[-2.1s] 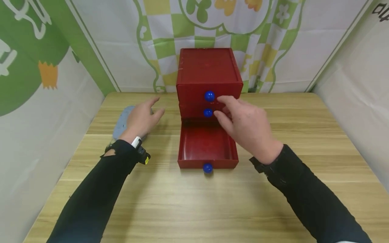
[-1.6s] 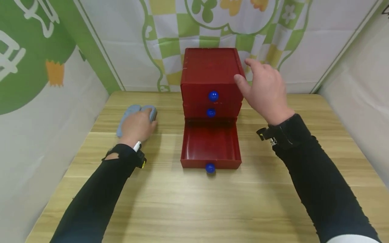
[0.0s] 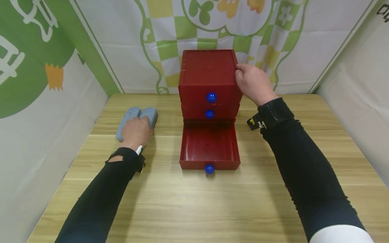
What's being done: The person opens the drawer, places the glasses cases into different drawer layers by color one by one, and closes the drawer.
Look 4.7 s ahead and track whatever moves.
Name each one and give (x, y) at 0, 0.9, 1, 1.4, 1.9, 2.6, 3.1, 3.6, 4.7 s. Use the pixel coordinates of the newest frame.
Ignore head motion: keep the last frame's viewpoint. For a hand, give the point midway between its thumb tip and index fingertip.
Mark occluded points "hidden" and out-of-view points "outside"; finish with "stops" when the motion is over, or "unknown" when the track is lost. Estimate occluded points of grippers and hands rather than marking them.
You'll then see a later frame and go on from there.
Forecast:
blue-gray glasses case: (148, 122) (152, 125) (152, 125) (154, 128) (159, 125) (169, 130) (195, 138) (208, 140) (221, 141)
left hand: (144, 128) (148, 127) (148, 126) (150, 127) (156, 120) (167, 126) (193, 133) (208, 136) (216, 140)

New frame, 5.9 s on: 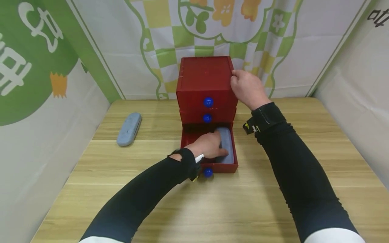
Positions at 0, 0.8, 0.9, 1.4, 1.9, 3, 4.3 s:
blue-gray glasses case: (129, 129) (129, 129) (129, 129) (129, 129) (129, 129) (127, 129) (147, 128)
left hand: (217, 144) (208, 140) (205, 140) (182, 135) (149, 123) (130, 130) (143, 124)

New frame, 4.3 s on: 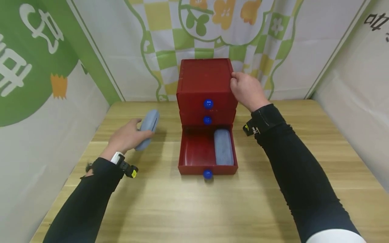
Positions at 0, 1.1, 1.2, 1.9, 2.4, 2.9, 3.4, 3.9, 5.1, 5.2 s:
blue-gray glasses case: (147, 130) (179, 142) (182, 143) (198, 145) (202, 144) (206, 145) stops
left hand: (143, 125) (176, 140) (179, 141) (193, 142) (194, 144) (198, 146) (203, 147) stops

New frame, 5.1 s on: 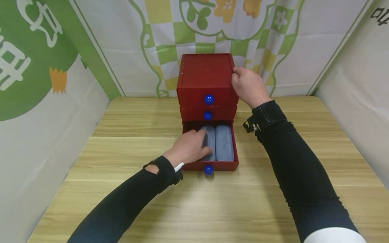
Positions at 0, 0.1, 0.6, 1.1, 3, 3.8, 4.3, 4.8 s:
red drawer with blue knob: (209, 147) (209, 147) (209, 147) (209, 147) hidden (208, 129) stops
left hand: (203, 143) (203, 142) (207, 143) (213, 163) unknown

